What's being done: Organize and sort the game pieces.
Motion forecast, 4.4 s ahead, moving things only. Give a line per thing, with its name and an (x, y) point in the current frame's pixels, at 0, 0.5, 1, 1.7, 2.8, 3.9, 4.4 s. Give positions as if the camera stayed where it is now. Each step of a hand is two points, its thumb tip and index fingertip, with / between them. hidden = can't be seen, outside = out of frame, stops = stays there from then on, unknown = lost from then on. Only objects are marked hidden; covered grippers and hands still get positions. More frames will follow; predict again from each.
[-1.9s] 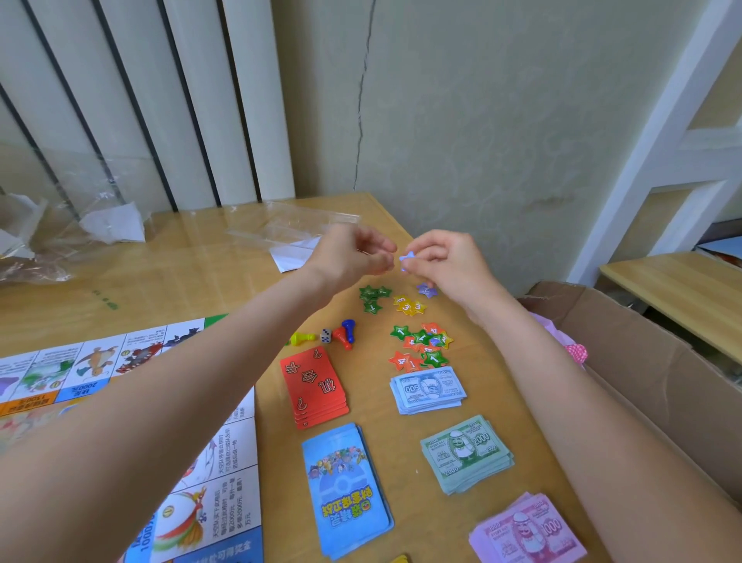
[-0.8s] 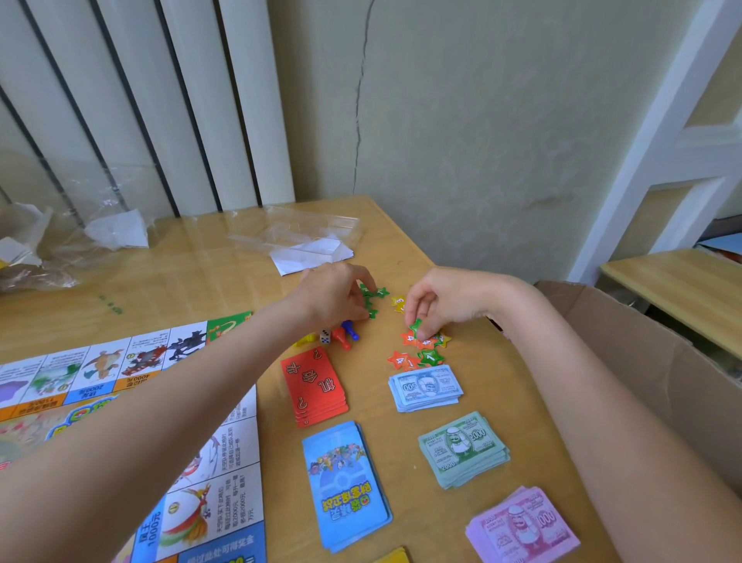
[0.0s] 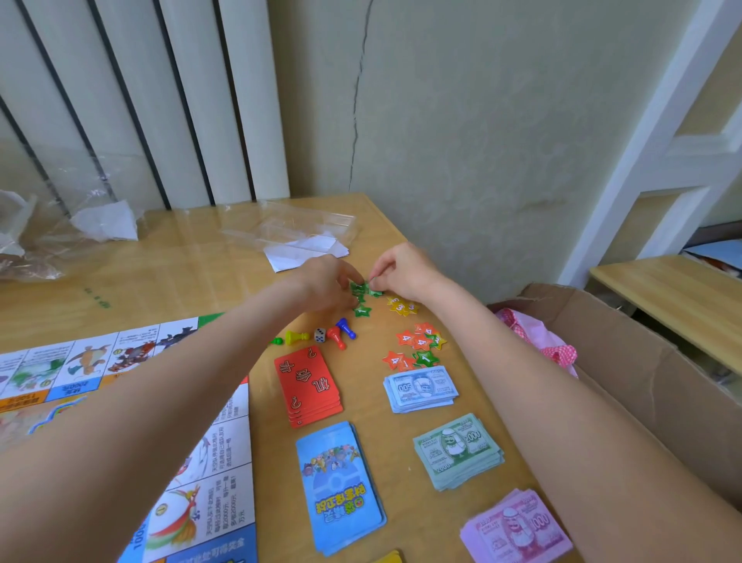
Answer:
left hand: (358, 299)/(362, 280) (383, 303)/(398, 300) (385, 340)/(411, 338) (422, 355)/(428, 342) (412, 319)/(413, 318) (406, 260)/(411, 251) (363, 306)/(374, 275)
right hand: (367, 287)/(365, 283) (410, 322)/(411, 314) (428, 335)/(429, 333) (437, 327)/(437, 322) (438, 348)/(438, 333) (415, 252)/(414, 249) (421, 275)/(419, 265)

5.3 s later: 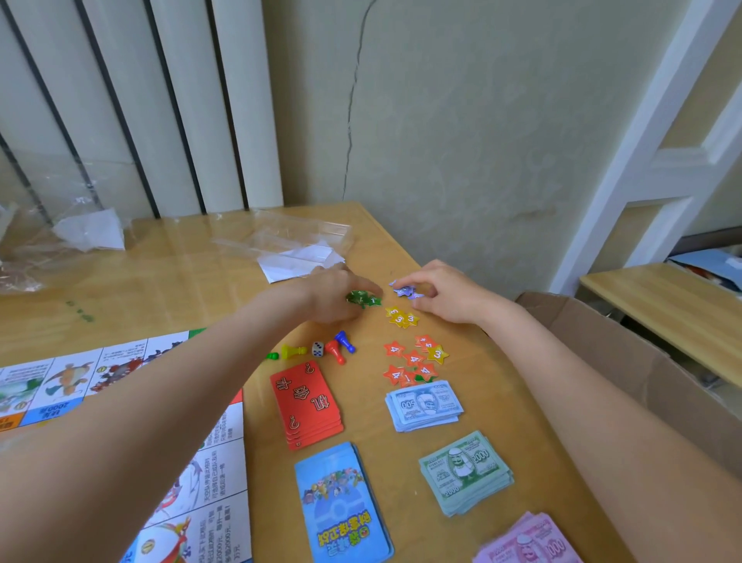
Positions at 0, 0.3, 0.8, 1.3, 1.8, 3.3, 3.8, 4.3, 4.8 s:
left hand: (355, 305)/(379, 288) (357, 304)/(380, 293) (405, 351)/(425, 336) (371, 335)/(402, 321) (359, 346)/(431, 349) (408, 371)/(424, 338) (407, 362)/(419, 335) (323, 280)/(344, 277) (339, 301)/(369, 293)
right hand: (411, 300)/(393, 284) (407, 287)/(389, 284) (427, 361)/(434, 350) (426, 305)/(430, 300) (418, 329)/(422, 320) (464, 319)/(468, 305) (435, 328)/(417, 329) (389, 290)/(400, 289) (414, 285)/(406, 283)

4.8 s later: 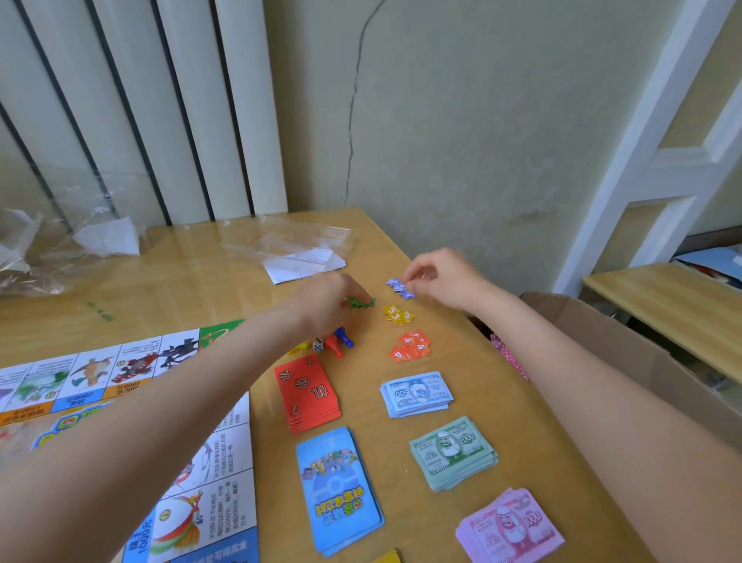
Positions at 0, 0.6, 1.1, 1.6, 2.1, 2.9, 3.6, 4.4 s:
yellow star tokens: (399, 315) (404, 312) (420, 314) stops
left hand: (339, 300)/(368, 292) (355, 305)/(379, 293) (375, 327)/(414, 309) (382, 323)/(419, 305) (324, 310)/(340, 290) (339, 298)/(362, 271) (410, 352)/(417, 339) (399, 349)/(403, 343)
right hand: (410, 284)/(402, 282) (419, 315)/(404, 305) (440, 313)/(420, 303) (434, 309)/(413, 302) (436, 293)/(415, 285) (405, 281)/(400, 267) (423, 347)/(418, 341) (444, 308)/(443, 314)

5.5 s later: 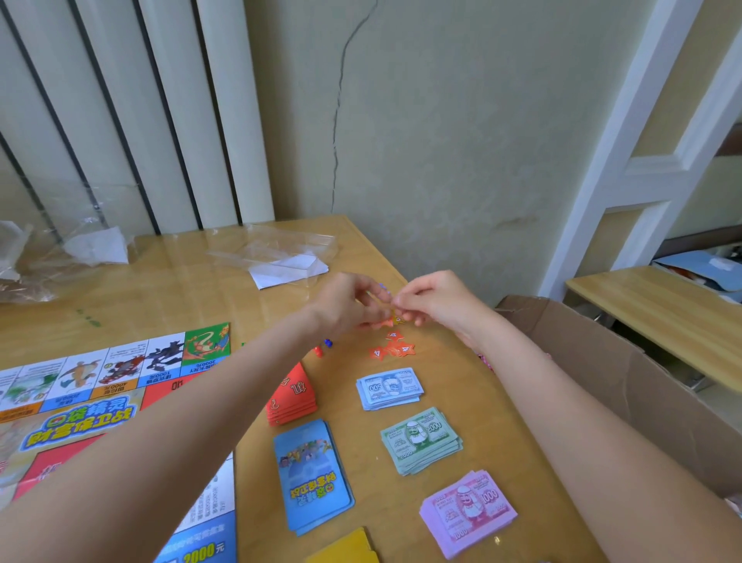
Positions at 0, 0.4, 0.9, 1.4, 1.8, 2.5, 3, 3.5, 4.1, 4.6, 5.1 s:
yellow star tokens: (391, 320) (391, 320) (391, 320) (396, 312) (399, 318) (399, 318) (400, 313) (403, 318) (421, 344) stops
orange star tokens: (393, 347) (392, 346) (386, 348) (386, 348) (386, 348) (386, 348) (387, 345) (382, 334) (395, 322) (393, 318) (400, 321)
left hand: (383, 317)/(387, 312) (372, 348)/(381, 336) (361, 314)/(367, 299) (340, 305)/(351, 288) (346, 305)/(350, 291) (364, 311)/(366, 291) (390, 360)/(400, 339) (381, 337)/(390, 324) (391, 316)/(391, 296) (386, 317)/(391, 308) (343, 318)/(342, 294)
right hand: (392, 307)/(391, 310) (403, 342)/(391, 329) (413, 311)/(394, 306) (386, 315)/(375, 306) (375, 294)/(362, 278) (373, 291)/(363, 283) (391, 319)/(378, 309) (401, 319)/(392, 315) (406, 341)/(401, 337) (394, 324)/(389, 310) (387, 292)/(386, 273)

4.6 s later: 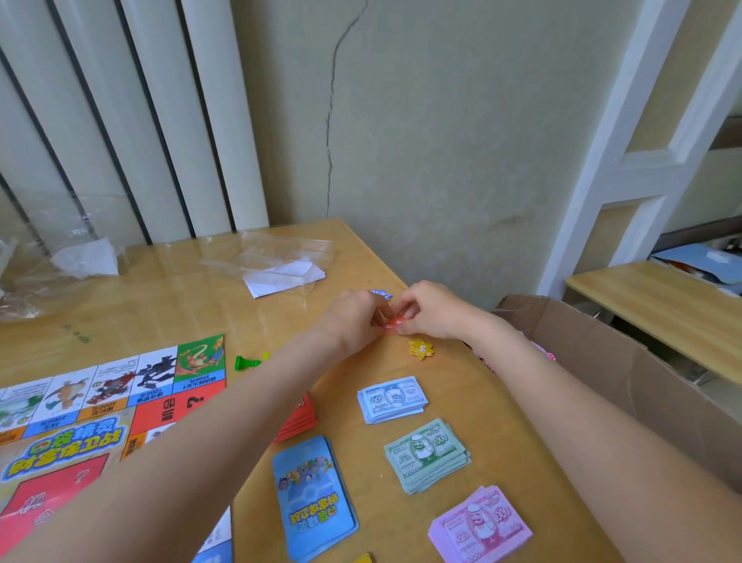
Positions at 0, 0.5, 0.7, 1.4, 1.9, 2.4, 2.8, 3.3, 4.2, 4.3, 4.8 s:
red card deck: (299, 420) (299, 420) (299, 420) (299, 420) (299, 420) (299, 420) (299, 420) (274, 418) (261, 389) (250, 373) (279, 399)
green star tokens: hidden (351, 313) (354, 313) (365, 317) (382, 303) stops
purple star tokens: (381, 295) (381, 295) (370, 295) (364, 289) stops
left hand: (386, 323)/(391, 314) (341, 325)/(340, 300) (347, 314)/(344, 304) (349, 313)/(351, 311) (371, 302)/(372, 297) (358, 314)/(373, 309) (329, 311)/(346, 308) (264, 385)/(253, 371) (276, 379)/(267, 373) (269, 362)/(257, 355) (277, 367)/(288, 355)
right hand: (394, 330)/(389, 316) (386, 297)/(385, 277) (374, 298)/(368, 279) (374, 322)/(365, 301) (385, 309)/(377, 295) (386, 326)/(386, 318) (387, 312)/(384, 307) (297, 417)/(287, 390) (288, 397)/(295, 370) (285, 380)/(287, 362) (312, 375)/(308, 378)

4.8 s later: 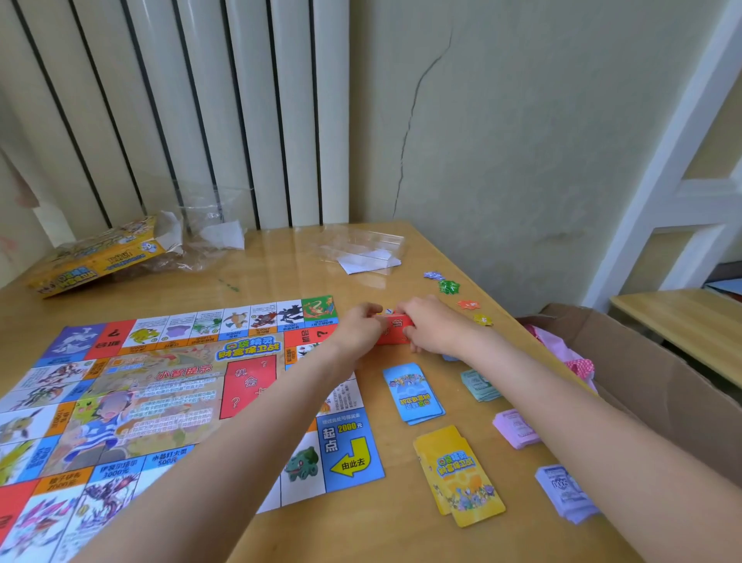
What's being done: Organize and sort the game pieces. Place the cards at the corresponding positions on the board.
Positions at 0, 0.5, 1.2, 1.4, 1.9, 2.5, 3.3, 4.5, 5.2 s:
red card deck: (393, 329) (392, 308) (318, 283) (293, 313) (240, 290) (243, 388) (244, 380) stops
left hand: (383, 314)/(387, 309) (370, 290)/(361, 291) (285, 255)/(318, 292) (288, 278)/(329, 320) (233, 259)/(273, 281) (207, 379)/(214, 379) (230, 393)/(230, 378) (350, 363)/(363, 367) (411, 380)/(396, 360)
right hand: (406, 323)/(401, 327) (397, 302)/(391, 310) (338, 283)/(334, 287) (313, 299)/(301, 303) (237, 330)/(255, 292) (235, 409)/(243, 375) (237, 401)/(246, 360) (409, 396)/(382, 349) (420, 414)/(396, 359)

